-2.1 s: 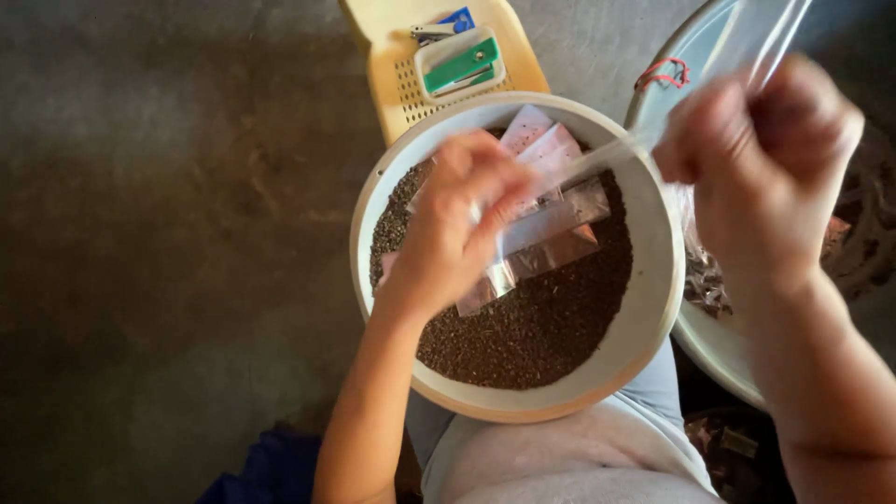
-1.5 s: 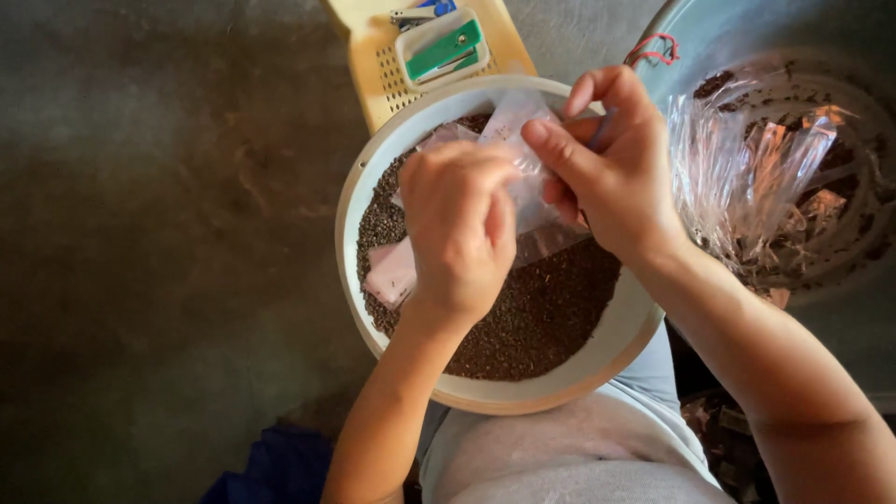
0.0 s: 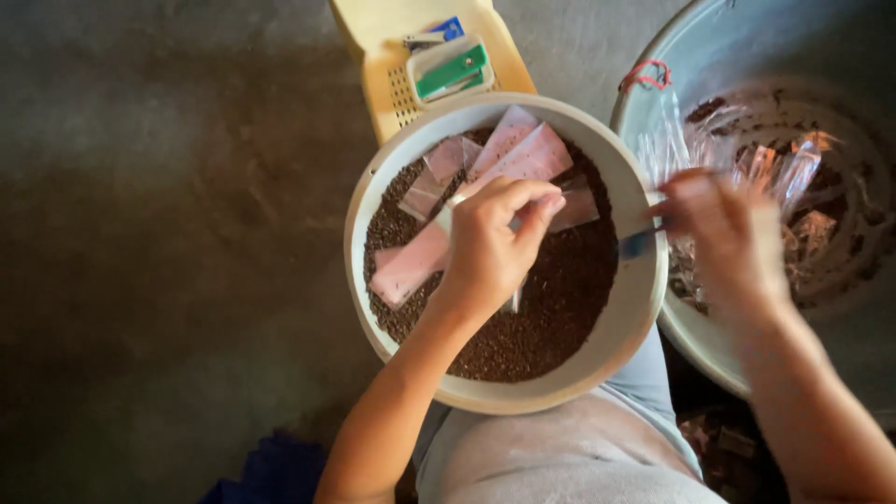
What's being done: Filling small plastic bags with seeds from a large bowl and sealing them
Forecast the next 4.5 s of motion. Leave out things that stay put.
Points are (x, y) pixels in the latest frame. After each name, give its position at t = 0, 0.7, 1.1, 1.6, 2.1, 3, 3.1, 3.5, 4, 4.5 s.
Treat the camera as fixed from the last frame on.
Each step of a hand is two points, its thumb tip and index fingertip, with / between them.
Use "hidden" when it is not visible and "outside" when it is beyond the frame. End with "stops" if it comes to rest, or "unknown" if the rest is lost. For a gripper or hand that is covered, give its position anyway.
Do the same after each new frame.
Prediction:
small blue spoon: (641, 241) (588, 237) (561, 235) (734, 148) (586, 212) (574, 206) (580, 209) (613, 221) hidden hidden
small clear plastic bag: (521, 259) (520, 231) (487, 289) (549, 260) (535, 236) (522, 289) (530, 298) (549, 283) (514, 233) (637, 191)
left hand: (557, 206)/(558, 194) (564, 275)/(559, 255) (539, 321)/(455, 282) (598, 273)/(566, 216) (525, 194)/(524, 180) (552, 318)/(504, 298) (545, 312)/(489, 289) (568, 304)/(542, 287) (559, 235)/(515, 209) (532, 227)/(542, 218)
right hand: (687, 190)/(665, 186) (560, 256)/(539, 246) (562, 232)/(558, 242) (700, 160)/(662, 182) (555, 235)/(559, 230) (568, 228)/(551, 220) (555, 241)/(544, 239) (626, 171)/(604, 201) (547, 270)/(532, 246) (688, 184)/(681, 193)

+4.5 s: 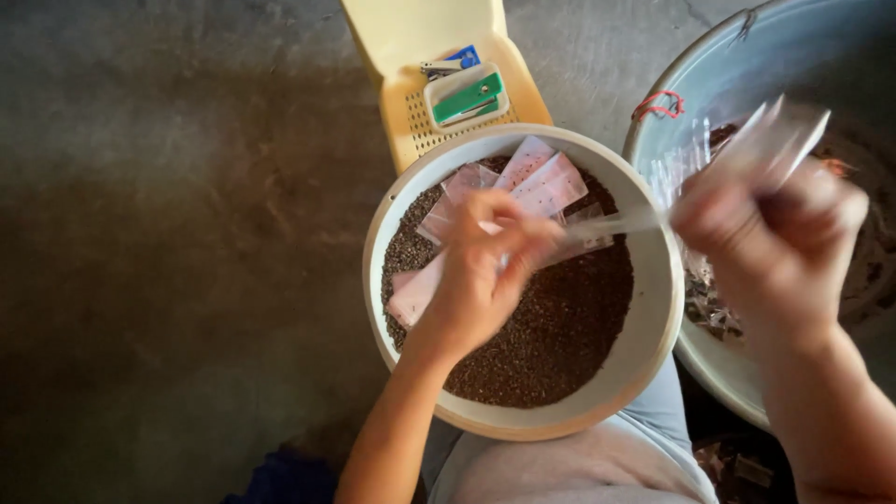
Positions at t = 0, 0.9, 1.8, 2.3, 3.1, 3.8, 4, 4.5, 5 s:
small blue spoon: hidden (602, 218) hidden hidden (621, 236) (560, 323) (545, 345) (566, 215) (589, 235)
small clear plastic bag: (644, 217) (541, 237) (791, 205) hidden hidden hidden hidden hidden hidden
small clear plastic bag: hidden hidden hidden (508, 257) (534, 292) (579, 195) (490, 269) (516, 231) (538, 241)
left hand: (542, 250)/(552, 242) (543, 235)/(534, 230) (577, 242)/(583, 237) (541, 252)/(532, 230) (572, 314)/(532, 267) (507, 227)/(510, 225) (485, 206)/(493, 189) (502, 207)/(516, 207) (542, 248)/(526, 228)
right hand: (695, 210)/(687, 219) (569, 224)/(566, 224) (765, 208)/(776, 199) (531, 258)/(516, 258) (618, 236)/(606, 253) (632, 184)/(630, 196) (558, 318)/(512, 304) (535, 231)/(546, 227) (543, 234)/(541, 212)

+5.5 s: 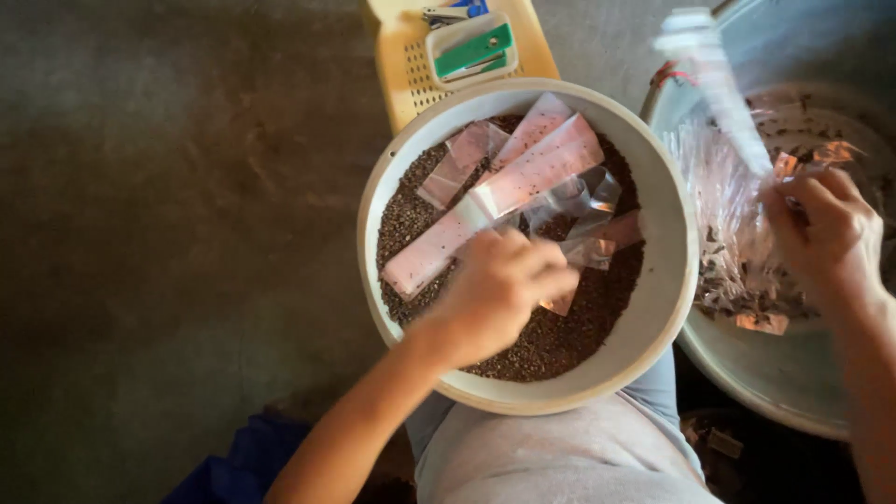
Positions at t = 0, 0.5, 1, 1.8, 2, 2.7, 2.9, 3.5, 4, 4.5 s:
small blue spoon: (614, 210) (615, 210) (536, 239) hidden hidden (604, 179) (589, 227) (607, 258) hidden hidden
small clear plastic bag: hidden (588, 203) (489, 298) (536, 225) (570, 235) (568, 218) (543, 215) (513, 176) (783, 195) hidden
left hand: (542, 279)/(555, 283) (578, 220)/(586, 196) (539, 318)/(474, 288) (589, 222)/(538, 201) (617, 257)/(584, 209) (555, 222)/(584, 223) (539, 202)/(550, 188) (448, 120)/(441, 109) (594, 226)/(602, 213) (579, 231)/(580, 207)
right hand: (770, 205)/(774, 192) (599, 229)/(585, 188) (531, 235)/(527, 250) (551, 274)/(535, 255) (577, 259)/(565, 223) (580, 179)/(591, 185) (554, 224)/(559, 226) (583, 248)/(580, 243) (779, 200)/(793, 187) (559, 241)/(541, 232)

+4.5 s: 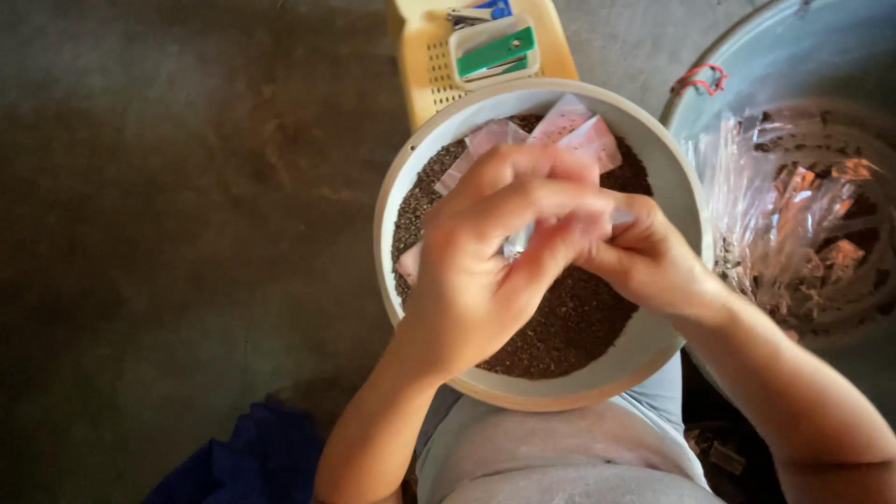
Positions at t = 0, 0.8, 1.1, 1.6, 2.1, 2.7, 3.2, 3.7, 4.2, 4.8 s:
small blue spoon: hidden (662, 213) (625, 253) hidden hidden (616, 229) (617, 229) (618, 230) (619, 231) (573, 215)
small clear plastic bag: (567, 227) (587, 270) (588, 254) (548, 155) (604, 185) (564, 220) (589, 194) (728, 167) hidden hidden
small clear plastic bag: hidden hidden hidden hidden hidden hidden hidden hidden (585, 196) (540, 259)
left hand: (600, 231)/(603, 207) (617, 291)/(587, 234) (653, 268)/(606, 184) (545, 207)/(561, 177) (564, 185)/(598, 194) (572, 201)/(574, 186) (593, 208)/(589, 220) (573, 192)/(591, 179) (601, 203)/(603, 192) (560, 280)/(509, 262)
right hand: (572, 244)/(554, 234) (709, 170)/(682, 182) (630, 240)/(602, 231) (597, 284)/(578, 259) (591, 165)/(602, 165) (570, 235)/(573, 235) (596, 210)/(595, 178) (767, 201)/(762, 200) (653, 217)/(635, 179) (572, 205)/(576, 231)

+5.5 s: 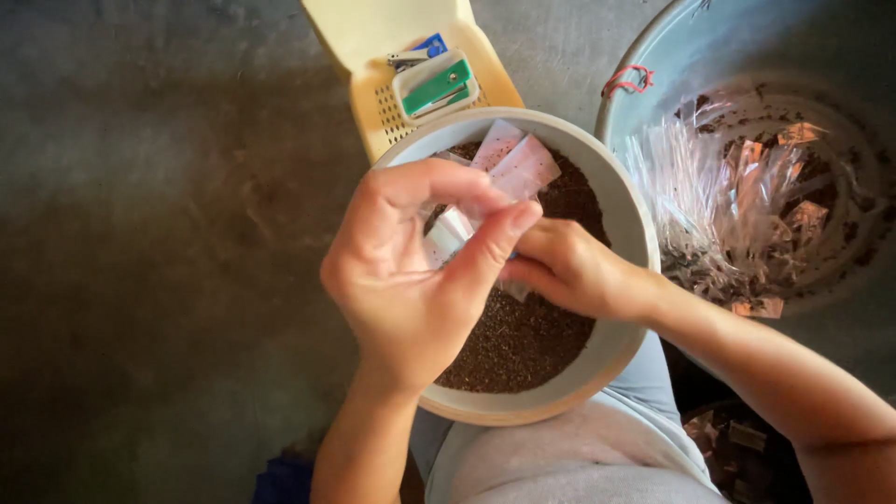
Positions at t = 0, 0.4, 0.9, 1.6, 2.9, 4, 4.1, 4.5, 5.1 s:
small blue spoon: (511, 256) hidden hidden hidden hidden (558, 220) (564, 203) (598, 215) (585, 226)
small clear plastic bag: (469, 231) (623, 144) (548, 222) (516, 212) (703, 146) hidden hidden hidden hidden
small clear plastic bag: hidden hidden hidden hidden hidden (522, 195) (531, 198) (520, 221) (444, 349)
left hand: (531, 224)/(488, 189) (514, 223)/(524, 232) (544, 238)/(548, 194) (489, 236)/(498, 219) (539, 198)/(542, 193) (519, 211)/(515, 207) (524, 215)/(520, 206) (509, 210)/(505, 203) (476, 352)/(398, 334)
right hand: (514, 270)/(504, 243) (633, 148)/(633, 150) (596, 207)/(585, 192) (531, 244)/(525, 230) (725, 196)/(734, 184) (556, 215)/(548, 183) (553, 203)/(554, 192) (602, 202)/(591, 166) (531, 251)/(520, 243)

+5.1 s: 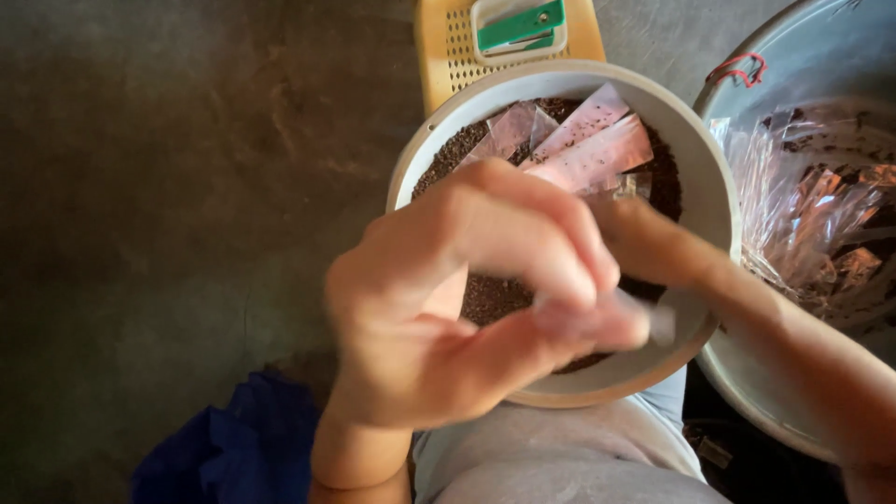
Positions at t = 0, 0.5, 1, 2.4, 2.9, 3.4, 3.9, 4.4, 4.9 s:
small blue spoon: (685, 213) (682, 223) hidden (634, 227) (710, 220) (783, 213) (853, 207) (753, 216) (651, 225)
small clear plastic bag: (602, 319) (609, 272) (634, 255) (598, 214) (603, 202) (819, 150) hidden hidden hidden
small clear plastic bag: hidden hidden hidden hidden hidden hidden (616, 170) (656, 300) (599, 281)
left hand: (627, 330)/(560, 290) (634, 289)/(607, 247) (681, 269)/(660, 207) (601, 204)/(606, 196) (594, 174)/(592, 178) (627, 207)/(643, 184) (620, 185)/(636, 174) (663, 300)/(654, 286) (611, 309)/(582, 288)
right hand: (589, 229)/(577, 218) (705, 196)/(678, 211) (631, 260)/(627, 211) (608, 224)/(607, 228) (616, 210)/(613, 215) (808, 240)/(832, 234) (862, 181)/(807, 192) (588, 262)/(574, 244) (665, 192)/(643, 214)

